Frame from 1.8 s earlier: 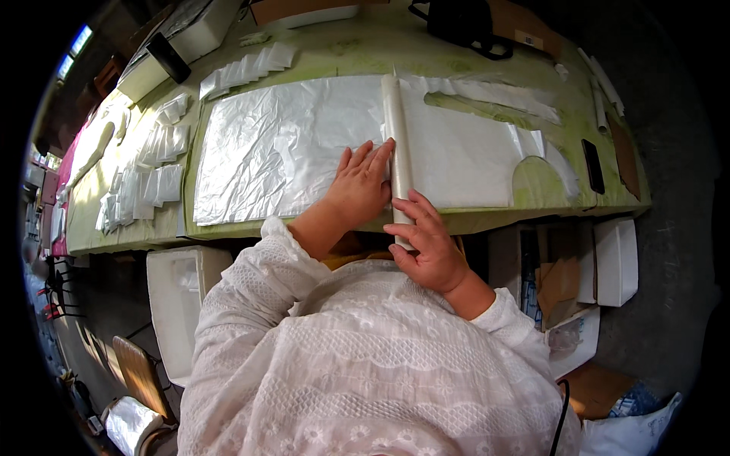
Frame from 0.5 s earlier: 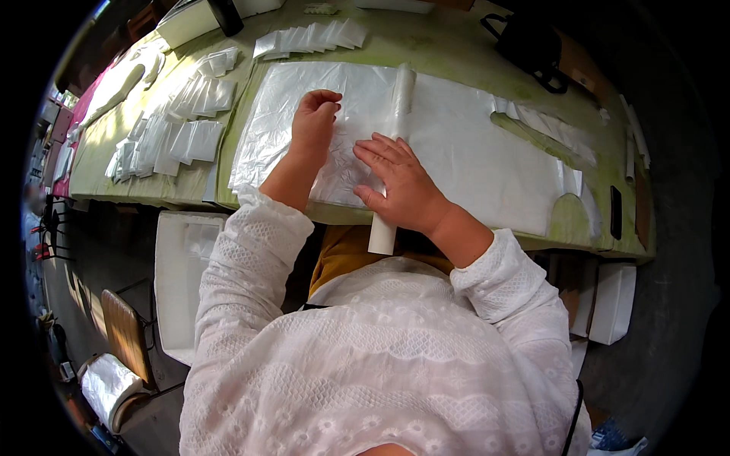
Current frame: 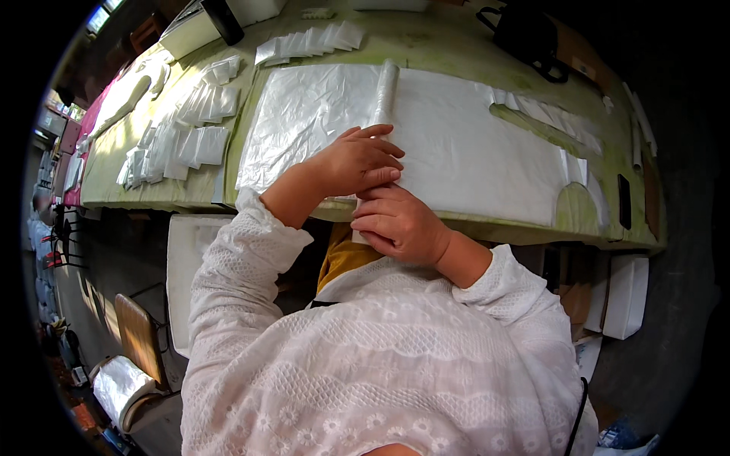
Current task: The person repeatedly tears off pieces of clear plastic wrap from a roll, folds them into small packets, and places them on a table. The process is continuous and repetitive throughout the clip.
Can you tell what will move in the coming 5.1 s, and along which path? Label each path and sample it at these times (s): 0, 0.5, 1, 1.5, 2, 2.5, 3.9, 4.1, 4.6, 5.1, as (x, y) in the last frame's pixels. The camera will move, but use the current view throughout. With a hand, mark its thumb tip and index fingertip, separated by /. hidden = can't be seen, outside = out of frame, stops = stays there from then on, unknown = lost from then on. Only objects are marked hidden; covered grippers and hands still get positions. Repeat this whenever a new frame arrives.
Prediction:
white rolling tube: (376, 148) (292, 140) (251, 128) (255, 126) (410, 156) (451, 202) (497, 143) stops
clear plastic bag: (331, 128) (289, 125) (258, 113) (260, 110) (405, 131) (403, 121) (429, 186) (429, 190) (433, 169) (431, 158)
left hand: (393, 177)/(395, 168) (293, 172)/(298, 152) (274, 129)/(246, 103) (278, 113)/(259, 89) (421, 122)/(386, 93) (388, 86)/(386, 74) (427, 274)/(438, 260) (393, 266)/(418, 237) (415, 207)/(416, 196) (421, 192)/(410, 188)
right hand: (369, 231)/(361, 226) (415, 250)/(412, 246) (424, 254)/(421, 250) (420, 255)/(418, 247) (411, 224)/(422, 188) (482, 289)/(472, 254) (448, 224)/(439, 188) (455, 224)/(438, 198) (445, 200)/(445, 195) (437, 168)/(444, 174)

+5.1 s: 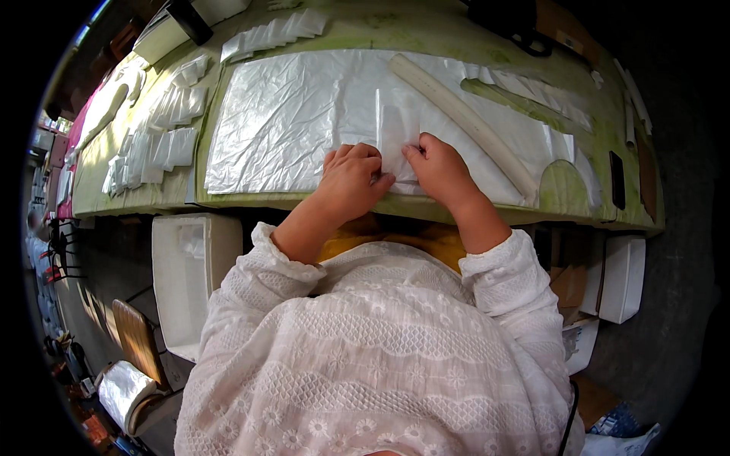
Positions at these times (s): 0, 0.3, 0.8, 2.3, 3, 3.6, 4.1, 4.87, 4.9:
white rolling tube: (471, 117) (471, 117) (471, 117) (471, 117) (471, 117) (471, 117) (476, 111) (436, 152) (436, 152)
clear plastic bag: (398, 139) (396, 135) (394, 147) (418, 163) (350, 217) (183, 143) stops
left hand: (389, 175)/(379, 172) (388, 176)/(377, 144) (414, 190)/(398, 135) (416, 181)/(422, 147) (345, 211)/(327, 175) (189, 144)/(191, 130) (208, 137)/(204, 119) (504, 191)/(510, 170) (504, 193)/(507, 173)
right hand: (405, 150)/(415, 156) (402, 143)/(413, 151) (408, 163)/(416, 147) (430, 158)/(433, 139) (423, 217)/(420, 204) (453, 198)/(452, 186) (509, 173)/(510, 142) (469, 212)/(465, 201) (469, 215)/(465, 204)

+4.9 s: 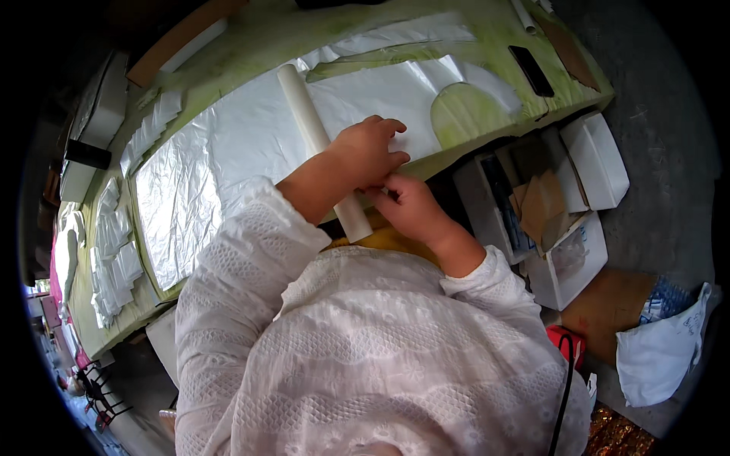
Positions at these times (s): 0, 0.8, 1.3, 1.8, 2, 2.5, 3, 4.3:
white rolling tube: (322, 149) (322, 149) (322, 149) (322, 149) (308, 158) (290, 168) (264, 179) (160, 227)
clear plastic bag: (285, 154) (339, 123) (292, 130) (259, 162) (251, 164) (230, 175) (213, 186) (157, 208)
left hand: (398, 154)/(395, 132) (390, 115)/(382, 118) (257, 101)/(252, 95) (283, 169)/(275, 142) (296, 176)/(288, 149) (289, 182)/(287, 165) (265, 205)/(259, 183) (175, 226)/(148, 210)
right hand: (373, 195)/(366, 186) (411, 110)/(411, 89) (416, 102)/(426, 83) (373, 161)/(367, 140) (323, 216)/(310, 196) (298, 210)/(292, 204) (284, 124)/(291, 93) (320, 250)/(307, 250)

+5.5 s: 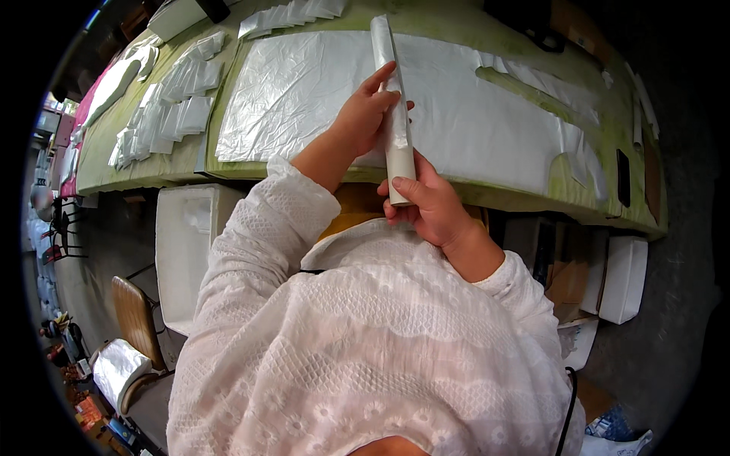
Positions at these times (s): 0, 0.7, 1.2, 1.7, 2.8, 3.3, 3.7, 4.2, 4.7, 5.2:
white rolling tube: (395, 109) (427, 132) (443, 159) (482, 149) (481, 107) stops
clear plastic bag: (391, 85) (418, 59) (415, 71) (389, 93) (411, 148) (418, 132) (405, 110) (406, 126) (424, 154) (425, 138)
left hand: (397, 97)/(390, 69) (428, 75)/(405, 38) (405, 57)/(401, 46) (392, 81)/(397, 75) (377, 234)/(397, 200) (394, 163)/(399, 128) (390, 143)/(381, 98) (422, 169)/(410, 117) (390, 171)/(414, 157) (397, 140)/(393, 136)
right hand: (397, 179)/(398, 150) (445, 215)/(442, 182) (465, 237)/(460, 209) (506, 226)/(512, 186) (424, 180)/(407, 159) (426, 154)/(423, 147) (422, 126)/(427, 133) (422, 144)/(426, 130) (444, 177)/(437, 158) (431, 150)/(440, 155)

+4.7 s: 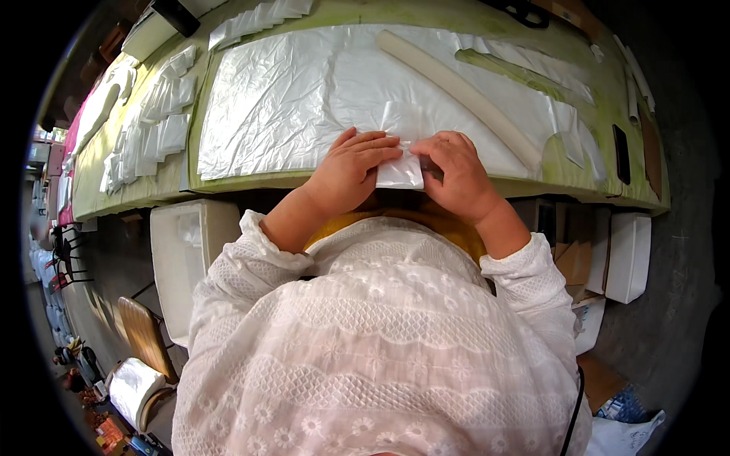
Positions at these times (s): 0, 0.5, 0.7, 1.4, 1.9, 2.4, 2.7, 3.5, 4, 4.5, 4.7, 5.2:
white rolling tube: (465, 93) (465, 93) (465, 93) (465, 93) (465, 93) (465, 93) (452, 97) (420, 114) stops
clear plastic bag: (400, 150) (401, 133) (401, 133) (390, 150) (212, 129) (177, 137) (174, 131) stops
clear plastic bag: hidden hidden hidden hidden hidden hidden hidden (421, 106) (445, 114) stops
left hand: (372, 168)/(396, 152) (377, 135)/(373, 131) (387, 143)/(390, 113) (374, 197)/(380, 190) (211, 129)/(207, 112) (183, 137)/(187, 126) (194, 126)/(195, 109) (506, 164)/(507, 149) (506, 151)/(500, 149) stops
right hand: (429, 169)/(418, 151) (414, 142)/(424, 146) (416, 144)/(426, 149) (404, 158)/(407, 134) (420, 180)/(414, 170) (481, 146)/(481, 126) (479, 159)/(486, 126) (492, 188)/(489, 180) (513, 200)/(514, 192) (525, 160)/(541, 151) (522, 162)/(534, 152) (532, 157)/(539, 148)

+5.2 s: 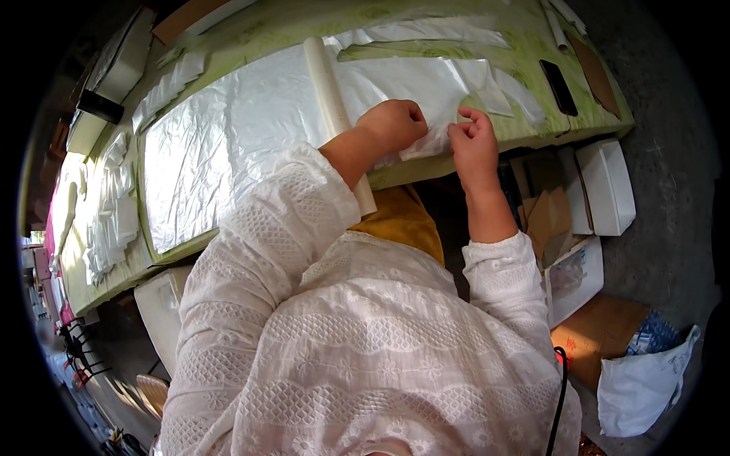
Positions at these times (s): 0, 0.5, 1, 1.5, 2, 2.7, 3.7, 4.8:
white rolling tube: (338, 123) (338, 123) (338, 123) (338, 123) (338, 123) (289, 147) (216, 168) (213, 163)
clear plastic bag: (342, 121) (343, 118) (323, 111) (263, 139) (255, 144) (230, 150) (193, 163) (202, 146)
left hand: (421, 129)/(417, 128) (409, 104)/(408, 110) (384, 64)/(386, 69) (221, 122)/(212, 114) (301, 154)/(296, 121) (280, 168)/(281, 146) (217, 188)/(207, 177) (184, 140)/(171, 133)
right hand: (450, 126)/(456, 114) (447, 130)/(446, 114) (401, 120)/(389, 82) (437, 101)/(439, 82) (343, 182)/(333, 168) (322, 105)/(325, 81) (312, 231)/(298, 227) (289, 232)/(277, 201)

